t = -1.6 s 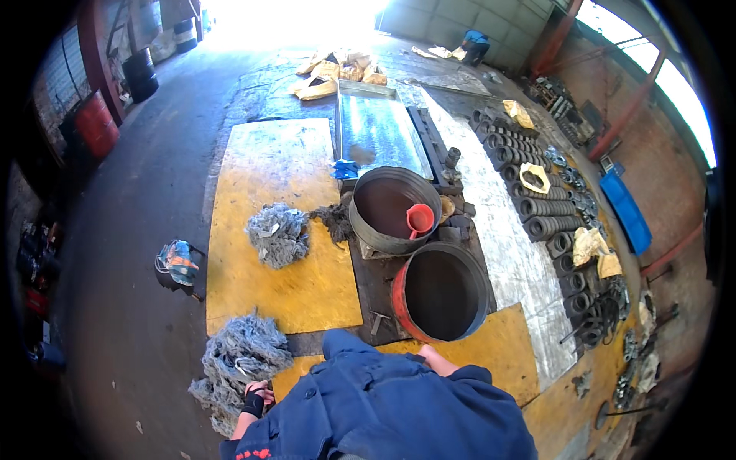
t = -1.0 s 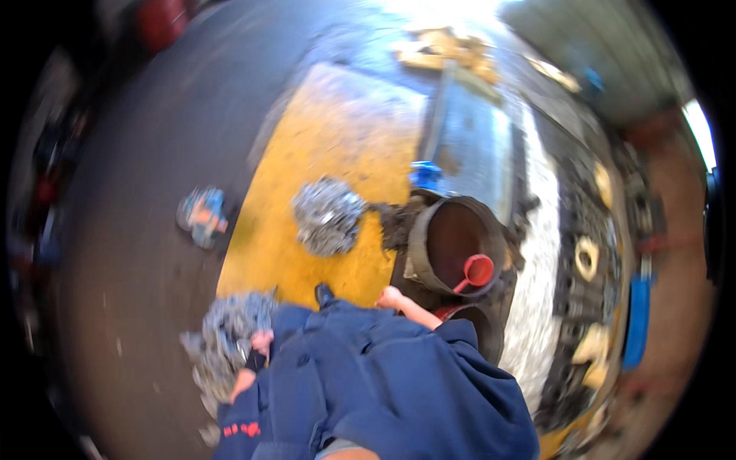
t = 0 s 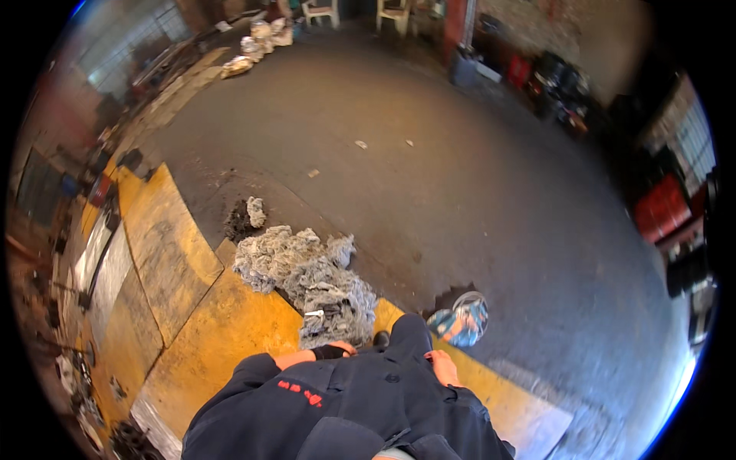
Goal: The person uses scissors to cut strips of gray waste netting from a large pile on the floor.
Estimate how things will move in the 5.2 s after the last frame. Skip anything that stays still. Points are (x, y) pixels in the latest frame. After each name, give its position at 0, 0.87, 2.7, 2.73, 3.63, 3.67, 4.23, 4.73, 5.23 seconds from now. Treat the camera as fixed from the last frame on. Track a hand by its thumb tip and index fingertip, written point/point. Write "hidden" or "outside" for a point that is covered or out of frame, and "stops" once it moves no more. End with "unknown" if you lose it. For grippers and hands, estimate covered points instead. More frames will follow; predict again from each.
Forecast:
black-handled scissors: (324, 314) (324, 314) (324, 314) (324, 314) (324, 314) (324, 314) (324, 314) (329, 313) (352, 282)
left hand: (344, 358)/(354, 356) (426, 368)/(424, 370) (369, 341)/(355, 343) (361, 341)/(349, 344) (329, 349)/(331, 345) (329, 349)/(330, 345) (332, 351)/(334, 346) (332, 350)/(334, 346) (353, 333)/(354, 334)
right hand: (432, 360)/(426, 357) (455, 278)/(456, 280) (397, 278)/(392, 274) (395, 278)/(392, 274) (380, 277)/(381, 275) (378, 282)/(379, 278) (346, 309)/(343, 306) (342, 316)/(343, 306) (350, 292)/(353, 288)

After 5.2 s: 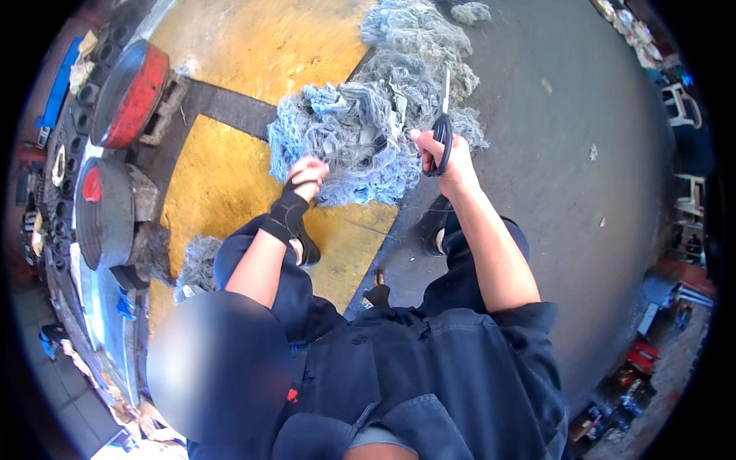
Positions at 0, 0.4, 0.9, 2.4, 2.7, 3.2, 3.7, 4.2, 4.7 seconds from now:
black-handled scissors: (443, 127) (511, 101) (469, 88) (509, 7) outside outside (431, 75) (400, 80) (392, 78)
gray netting strip: hidden hidden (360, 105) (390, 75) outside (337, 17) (354, 128) (368, 132) (334, 105)
left hand: (324, 166)/(322, 169) (389, 156)/(376, 149) (343, 82)/(345, 85) (266, 78)/(281, 26) (176, 27)/(188, 13) (166, 53)/(174, 42) (278, 144)/(258, 111) (361, 124)/(363, 115) (293, 55)/(297, 56)
right hand: (412, 131)/(421, 139) (486, 86)/(481, 106) (441, 96)/(450, 100) (504, 7)/(523, 6) unknown

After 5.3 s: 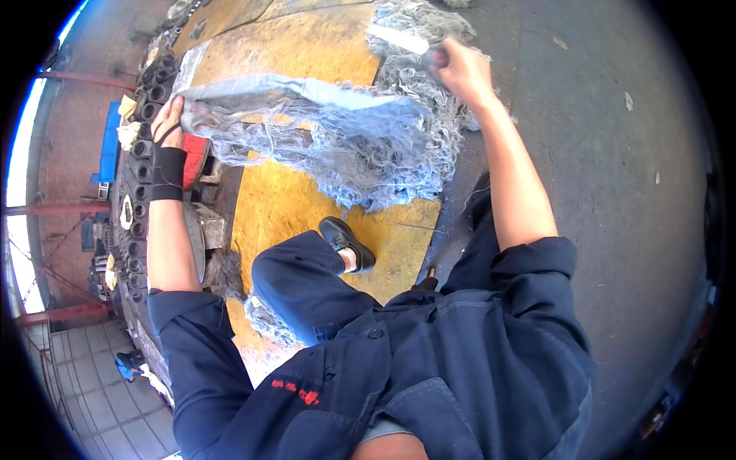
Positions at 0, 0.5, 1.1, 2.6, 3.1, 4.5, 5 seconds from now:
black-handled scissors: (425, 49) (359, 88) (397, 39) (368, 181) (371, 181) (356, 169) (372, 133)
gray netting strip: (299, 121) (310, 127) (342, 124) (350, 167) (349, 167) (341, 171) (342, 178)
left hand: (188, 94)/(194, 93) (263, 87)/(269, 90) (296, 131)/(301, 121) (324, 155)/(332, 152) (327, 157)/(332, 153) stops
right hand: (435, 63)/(447, 57) (348, 111)/(366, 96) (408, 55)/(405, 37) (354, 179)/(385, 205) (355, 180)/(386, 205) (344, 165)/(370, 191) (355, 145)/(379, 154)

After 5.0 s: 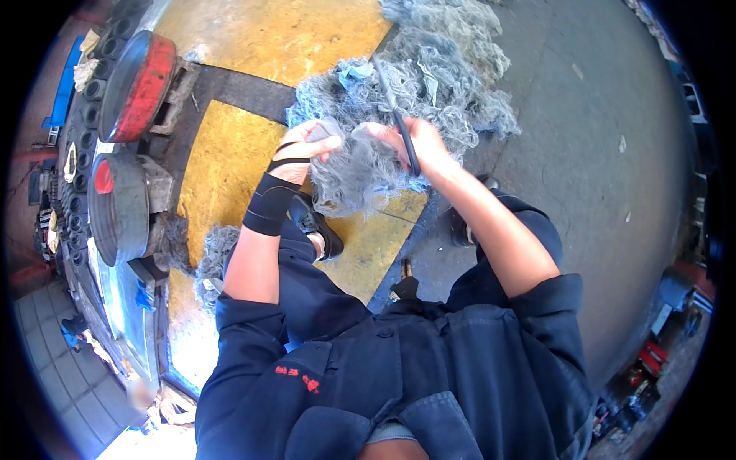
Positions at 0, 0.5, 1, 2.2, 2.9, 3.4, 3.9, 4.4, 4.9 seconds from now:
black-handled scissors: (398, 118) (393, 132) (419, 87) (570, 101) (392, 86) (200, 138) (387, 96) (407, 92) (348, 150)
gray netting strip: (347, 167) (350, 169) (345, 149) (134, 249) (116, 220) (78, 148) (280, 140) (354, 158) (158, 130)
left hand: (339, 142)/(338, 135) (342, 162)/(344, 151) (314, 145)/(314, 118) (50, 280)/(51, 277) unknown
right hand: (375, 130)/(397, 145) (382, 148)/(399, 138) (413, 90)/(422, 94) (562, 99)/(565, 103) (361, 116)/(385, 100) (178, 175)/(194, 126) (357, 136)/(362, 117) (388, 136)/(389, 120) (336, 176)/(339, 170)

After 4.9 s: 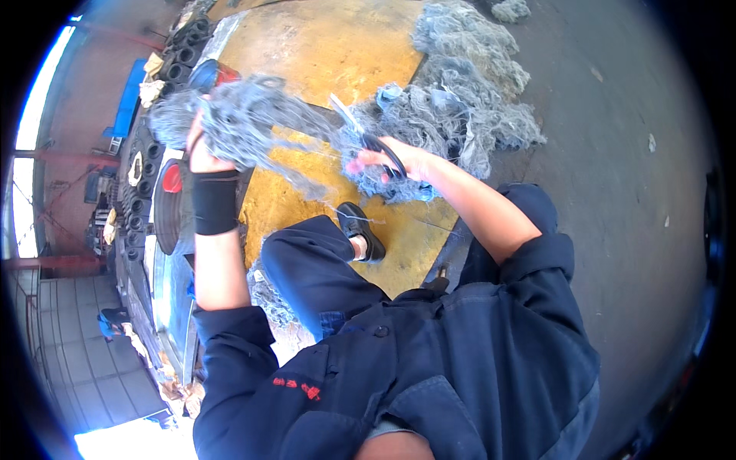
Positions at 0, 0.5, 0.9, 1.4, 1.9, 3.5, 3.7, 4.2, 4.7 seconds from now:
black-handled scissors: (369, 141) (424, 128) (398, 104) (446, 81) (542, 89) (441, 108) (436, 158) (537, 97) (496, 89)
gray netting strip: (236, 118) (174, 201) (172, 248) (134, 291) (154, 374) hidden hidden hidden hidden
gray netting strip: hidden hidden hidden hidden hidden hidden hidden (450, 115) (299, 59)
left hand: (201, 105)/(224, 91) (140, 203)/(152, 200) (154, 248)/(152, 240) (133, 307)/(130, 302) (149, 377)/(146, 375) (321, 167)/(320, 156) (390, 141)/(382, 112) (423, 90)/(428, 87) (236, 34)/(240, 22)
right hand: (359, 158)/(365, 160) (400, 135)/(416, 134) (412, 120)/(415, 106) (457, 101)/(459, 87) (527, 86)/(533, 93) (443, 127)/(454, 119) (438, 170)/(453, 162) (520, 85)/(521, 99) (476, 90)/(503, 100)

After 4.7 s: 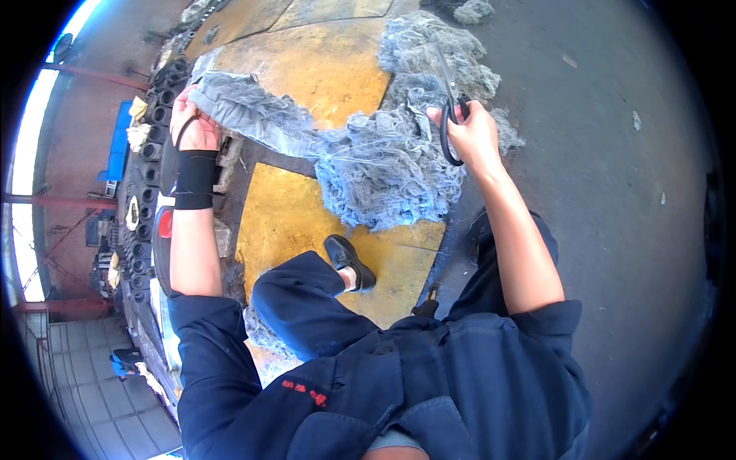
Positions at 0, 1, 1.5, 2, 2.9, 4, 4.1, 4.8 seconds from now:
black-handled scissors: (450, 110) (388, 145) (387, 120) (365, 168) (498, 66) (488, 81) (486, 94) (410, 227)
gray netting strip: (255, 113) (347, 144) (278, 149) (143, 145) (184, 336) (180, 355) (167, 344) (211, 310)
left hand: (193, 99)/(194, 86) (373, 190)/(349, 148) (247, 132)/(263, 129) (87, 152)/(100, 142) (161, 336)/(156, 336) (165, 365)/(156, 360) (155, 362)/(147, 357) (198, 318)/(195, 317)
right hand: (428, 116)/(460, 120) (360, 155)/(353, 134) (359, 128)/(367, 133) (344, 177)/(363, 177) (477, 53)/(489, 56) (476, 88)/(481, 88) (484, 100)/(487, 96) (404, 211)/(429, 247)

